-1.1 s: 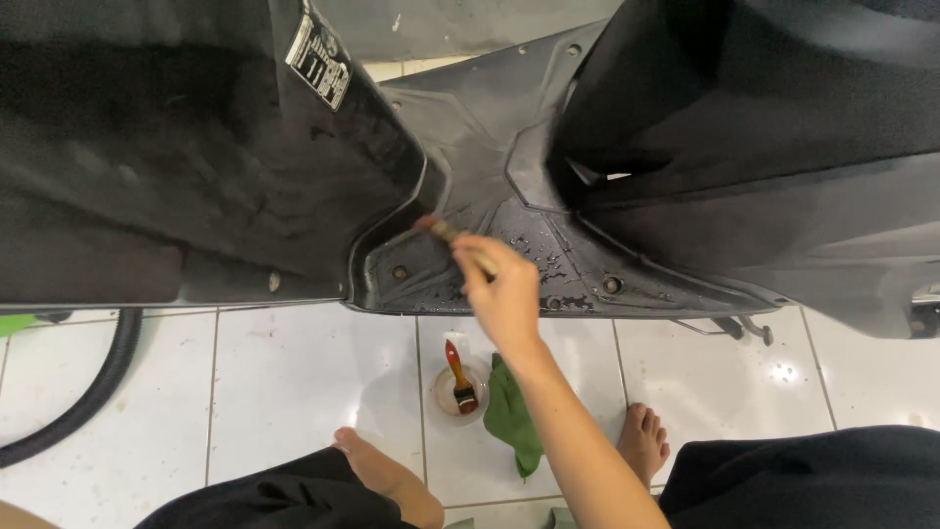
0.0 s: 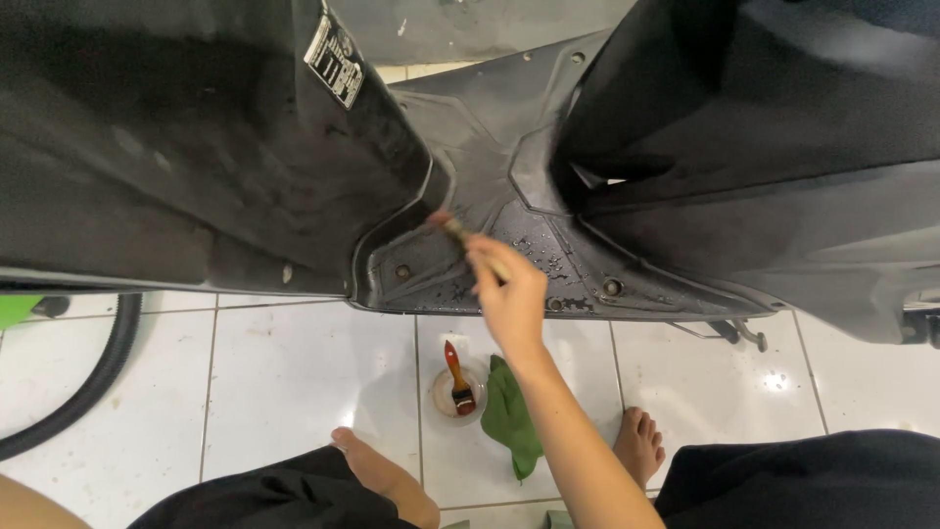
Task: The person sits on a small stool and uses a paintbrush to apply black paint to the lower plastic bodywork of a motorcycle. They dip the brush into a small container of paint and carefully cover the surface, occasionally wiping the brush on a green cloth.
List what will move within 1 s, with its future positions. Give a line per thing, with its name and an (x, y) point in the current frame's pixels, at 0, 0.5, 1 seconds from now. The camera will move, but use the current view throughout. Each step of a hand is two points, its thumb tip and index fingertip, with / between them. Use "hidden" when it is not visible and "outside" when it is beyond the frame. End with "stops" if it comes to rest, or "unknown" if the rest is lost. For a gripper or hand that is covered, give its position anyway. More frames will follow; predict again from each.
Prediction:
small round wooden-handled paintbrush: (464, 238) (479, 246) (499, 243)
right hand: (468, 258)/(463, 250) (496, 256)/(492, 246) (518, 250)/(515, 242)

